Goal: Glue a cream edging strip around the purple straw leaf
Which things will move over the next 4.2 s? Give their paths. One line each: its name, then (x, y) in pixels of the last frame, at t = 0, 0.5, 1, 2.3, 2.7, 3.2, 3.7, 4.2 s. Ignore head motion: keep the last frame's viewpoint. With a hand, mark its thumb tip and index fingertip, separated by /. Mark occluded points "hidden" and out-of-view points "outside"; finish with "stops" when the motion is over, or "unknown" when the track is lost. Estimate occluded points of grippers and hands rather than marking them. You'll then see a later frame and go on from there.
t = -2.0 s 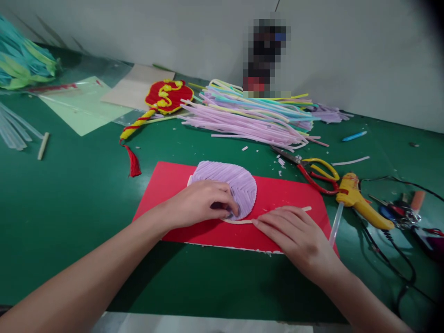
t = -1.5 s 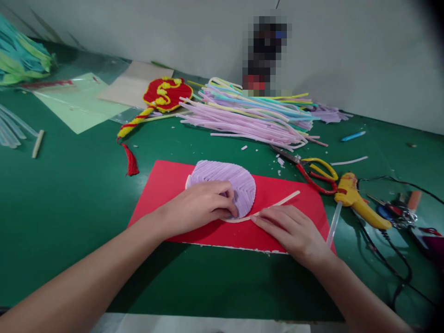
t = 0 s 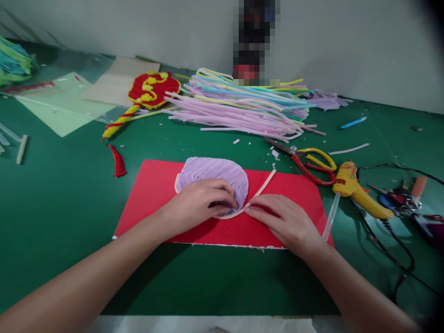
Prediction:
cream edging strip: (234, 216) (234, 215) (234, 215) (234, 215) (233, 215) (235, 212) (237, 210) (241, 205)
left hand: (228, 208)/(236, 211) (230, 208)/(239, 210) (231, 207)/(240, 210) (233, 210)/(244, 210) (233, 213)/(246, 210) unknown
right hand: (261, 215)/(246, 210) (263, 214)/(245, 209) (262, 211)/(246, 208) (249, 196)/(246, 198) (248, 197)/(246, 199) (253, 69)/(279, 61) (247, 41)/(258, 42) unknown

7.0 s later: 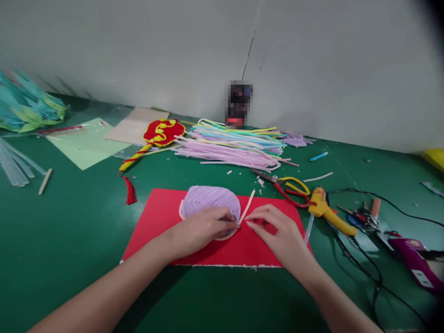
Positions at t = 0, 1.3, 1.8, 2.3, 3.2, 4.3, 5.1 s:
left hand: (232, 233)/(242, 232) (230, 228)/(239, 225) (230, 227)/(238, 224) (232, 228)/(238, 224) (230, 227)/(237, 223) (232, 225)/(237, 222) (227, 218)/(236, 220)

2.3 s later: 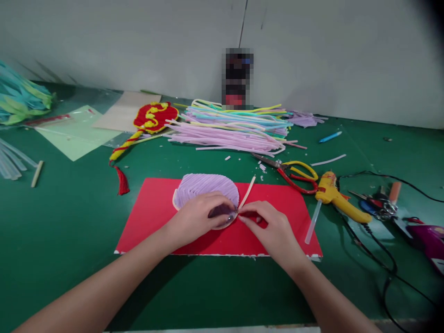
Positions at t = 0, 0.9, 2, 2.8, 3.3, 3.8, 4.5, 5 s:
left hand: (228, 217)/(234, 212) (226, 216)/(234, 212) (228, 213)/(234, 211) (222, 207)/(231, 209) (212, 217)/(216, 218) (213, 222)/(215, 220) (217, 225)/(215, 220) (210, 228)/(214, 220)

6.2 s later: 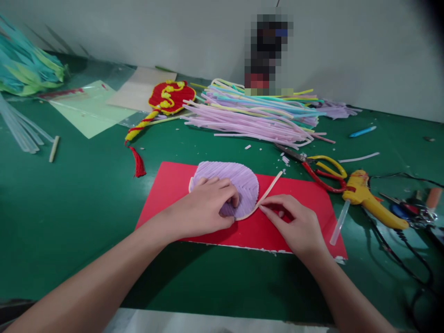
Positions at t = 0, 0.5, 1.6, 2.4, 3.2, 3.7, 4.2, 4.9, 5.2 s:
left hand: (230, 218)/(233, 210) (231, 217)/(233, 209) (237, 218)/(235, 209) (233, 215)/(234, 209) (234, 218)/(234, 209) (234, 212)/(234, 208) (232, 205)/(234, 206) (231, 184)/(236, 181) (244, 203)/(251, 201)

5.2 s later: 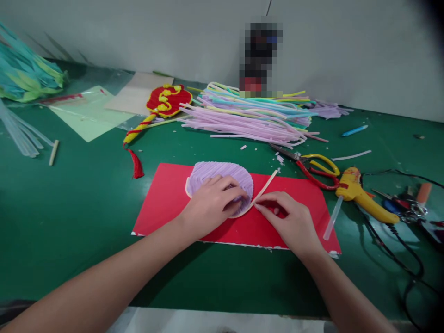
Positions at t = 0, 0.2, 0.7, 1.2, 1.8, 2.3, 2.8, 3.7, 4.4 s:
purple straw leaf: (221, 184) (222, 184) (222, 184) (221, 186) (224, 191) (227, 176) (241, 171) (243, 174) (238, 185)
cream edging strip: (241, 214) (242, 214) (243, 214) (241, 216) (241, 220) (243, 206) (256, 200) (258, 202) (231, 179)
left hand: (239, 201)/(246, 199) (239, 201)/(247, 199) (240, 201)/(245, 199) (239, 198)/(247, 198) (208, 173)/(208, 167) (209, 162)/(202, 147) (219, 166)/(219, 155) (224, 171)/(224, 160) (233, 197)/(233, 201)
right hand: (259, 205)/(255, 203) (258, 205)/(255, 203) (256, 205)/(253, 202) (256, 205)/(254, 202) (261, 200)/(260, 197) (288, 188)/(292, 184) (259, 188)/(254, 175) (268, 191)/(267, 185) (260, 230)/(259, 199)

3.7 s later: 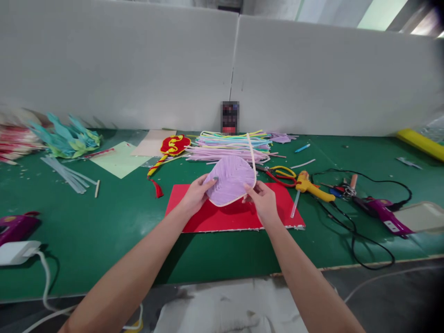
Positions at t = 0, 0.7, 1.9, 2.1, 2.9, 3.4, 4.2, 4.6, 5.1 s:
purple straw leaf: (230, 180) (227, 185) (231, 179) (231, 180) (223, 174) (228, 182) (219, 174) (219, 175) (227, 183)
cream edging strip: (242, 196) (223, 182) (240, 194) (240, 193) (213, 168) (220, 173) (203, 160) (203, 158) (220, 165)
left hand: (219, 180)/(218, 175) (227, 196)/(227, 198) (218, 179)/(215, 168) (220, 180)/(216, 165) (220, 191)/(223, 187) (226, 195)/(231, 191) (223, 191)/(223, 190) (224, 195)/(219, 196) (228, 199)/(224, 200)
right hand: (245, 186)/(246, 185) (240, 202)/(238, 187) (247, 188)/(248, 189) (246, 191)/(242, 187) (229, 206)/(223, 187) (231, 203)/(233, 177) (232, 206)/(220, 203) (239, 201)/(230, 197) (246, 188)/(247, 176)

